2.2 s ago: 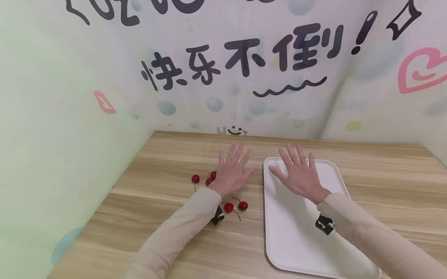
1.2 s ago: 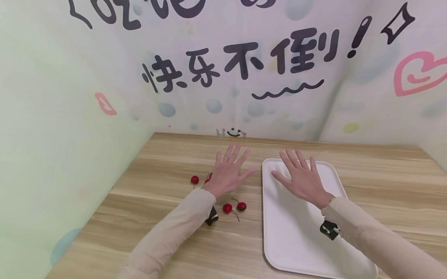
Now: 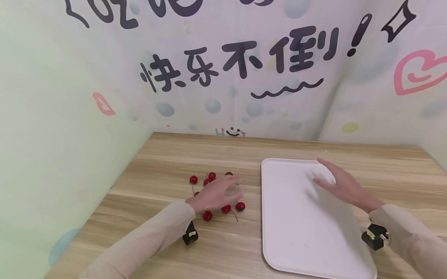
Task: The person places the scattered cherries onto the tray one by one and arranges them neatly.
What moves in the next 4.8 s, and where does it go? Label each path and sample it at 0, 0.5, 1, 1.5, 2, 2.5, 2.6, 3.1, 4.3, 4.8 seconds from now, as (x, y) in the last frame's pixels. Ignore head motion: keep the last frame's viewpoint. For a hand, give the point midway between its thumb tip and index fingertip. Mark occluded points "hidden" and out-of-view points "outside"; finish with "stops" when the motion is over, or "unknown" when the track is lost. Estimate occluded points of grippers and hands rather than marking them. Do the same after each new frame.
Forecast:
left hand: (243, 187) (240, 195) (238, 196) (237, 197) (238, 201) (239, 204) (239, 204) (238, 203) (235, 197) (237, 191)
right hand: (314, 169) (327, 170) (334, 173) (334, 177) stops

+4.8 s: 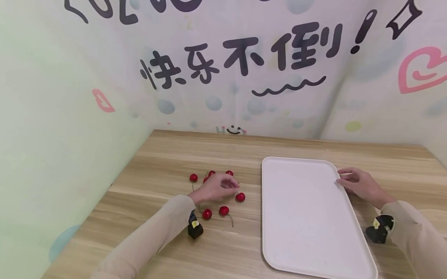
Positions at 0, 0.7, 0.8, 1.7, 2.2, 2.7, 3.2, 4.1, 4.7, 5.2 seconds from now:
red cherry with stem: (240, 197) (247, 194) (247, 194) (298, 195) (319, 181) (326, 190) stops
left hand: (237, 190) (245, 183) (247, 181) (300, 181) (319, 168) (325, 176) (327, 178) (324, 177) stops

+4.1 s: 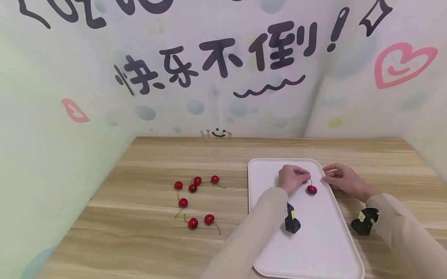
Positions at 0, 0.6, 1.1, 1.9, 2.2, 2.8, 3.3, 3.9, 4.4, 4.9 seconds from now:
left hand: (309, 176) (306, 177) (306, 177) (303, 172) (300, 169) (275, 178) (242, 188) (224, 218) (220, 228) (220, 228)

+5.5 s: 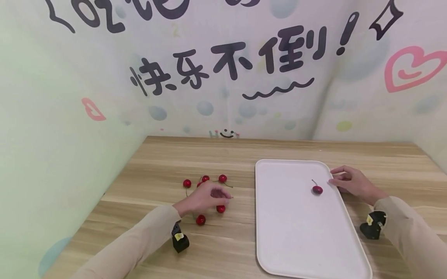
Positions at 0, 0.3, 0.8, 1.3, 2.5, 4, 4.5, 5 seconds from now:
red cherry with stem: (221, 208) (229, 201) (262, 196) (284, 187) (305, 192) stops
left hand: (229, 200) (235, 190) (265, 184) (286, 175) (304, 181) stops

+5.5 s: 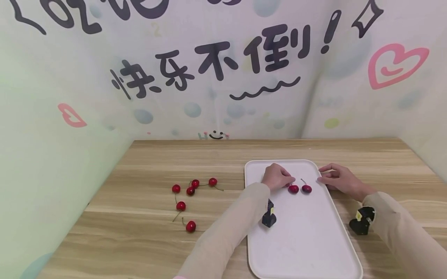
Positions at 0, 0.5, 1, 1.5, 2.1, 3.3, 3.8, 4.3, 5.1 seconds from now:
red cherry with stem: (213, 182) (213, 182) (213, 182) (213, 182) (213, 182) (216, 186) (216, 187) (215, 186) (209, 190)
left hand: (292, 179) (288, 174) (265, 180) (227, 180) (218, 181) (223, 193) (223, 194) (221, 193) (216, 188)

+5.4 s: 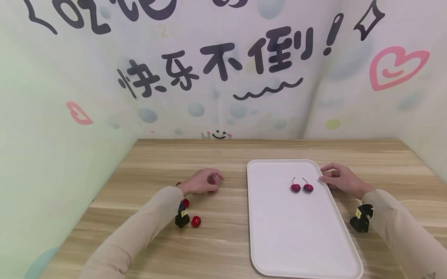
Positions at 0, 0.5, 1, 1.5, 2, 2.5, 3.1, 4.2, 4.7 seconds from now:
red cherry with stem: (212, 188) (215, 188) (231, 192) (251, 187) (268, 186) (276, 187) (280, 189) stops
left hand: (220, 184) (223, 181) (237, 182) (257, 177) (270, 175) (279, 178) (282, 180) (282, 179) (281, 175)

